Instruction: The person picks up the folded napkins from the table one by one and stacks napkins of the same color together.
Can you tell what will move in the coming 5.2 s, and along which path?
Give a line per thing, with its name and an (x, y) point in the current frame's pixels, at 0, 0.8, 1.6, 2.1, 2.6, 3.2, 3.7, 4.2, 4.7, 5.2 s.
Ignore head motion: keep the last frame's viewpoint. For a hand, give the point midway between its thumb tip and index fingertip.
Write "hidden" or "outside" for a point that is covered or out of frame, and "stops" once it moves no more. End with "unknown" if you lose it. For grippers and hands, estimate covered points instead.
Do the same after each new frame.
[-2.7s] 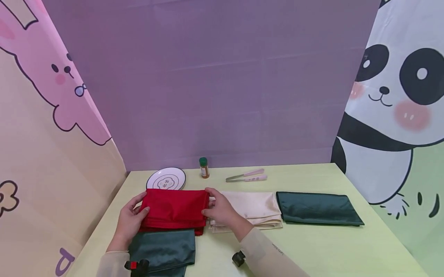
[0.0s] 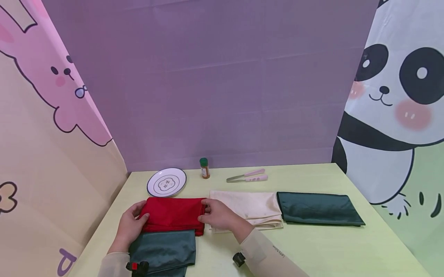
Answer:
left hand: (159, 204) (159, 204) (157, 202) (157, 212) (146, 222) (141, 232) (142, 235) (143, 236) (143, 230) (146, 227)
right hand: (209, 207) (209, 206) (209, 206) (203, 215) (199, 223) (199, 227) (199, 228) (200, 228) (199, 229) (201, 238)

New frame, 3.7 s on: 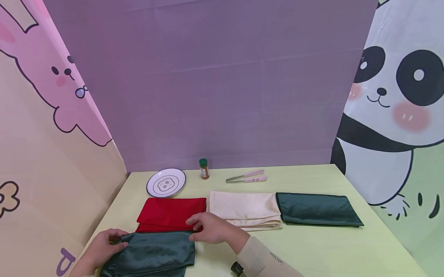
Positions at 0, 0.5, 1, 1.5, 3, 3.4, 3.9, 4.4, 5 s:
folded dark green napkin: (151, 254) (152, 254) (155, 253) (159, 252) (166, 234) (169, 230) (172, 225) (177, 221) (192, 213)
left hand: (141, 235) (142, 236) (142, 230) (145, 227) (149, 217) (150, 215) (153, 210) (157, 206) (170, 199)
right hand: (198, 228) (199, 228) (199, 229) (200, 238) (203, 209) (205, 206) (210, 200) (214, 197) (227, 190)

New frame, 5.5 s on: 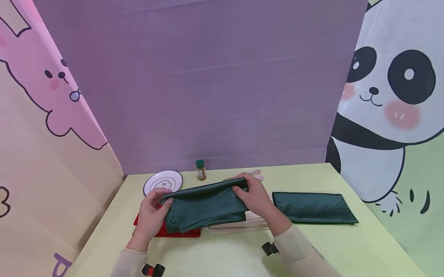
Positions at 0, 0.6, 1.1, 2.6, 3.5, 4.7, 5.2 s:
folded dark green napkin: (205, 205) (228, 199) (244, 197) (290, 201) (307, 205) (315, 206) (316, 209)
left hand: (182, 193) (204, 187) (218, 184) (263, 186) (282, 188) (288, 190) (290, 193)
right hand: (240, 183) (261, 176) (276, 175) (321, 180) (339, 187) (351, 190) (355, 195)

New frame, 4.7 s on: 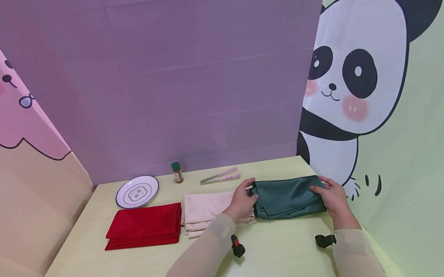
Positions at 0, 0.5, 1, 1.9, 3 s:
left hand: (264, 184) (266, 187) (269, 190) (268, 193) (254, 188)
right hand: (319, 179) (322, 183) (321, 187) (321, 190) (319, 180)

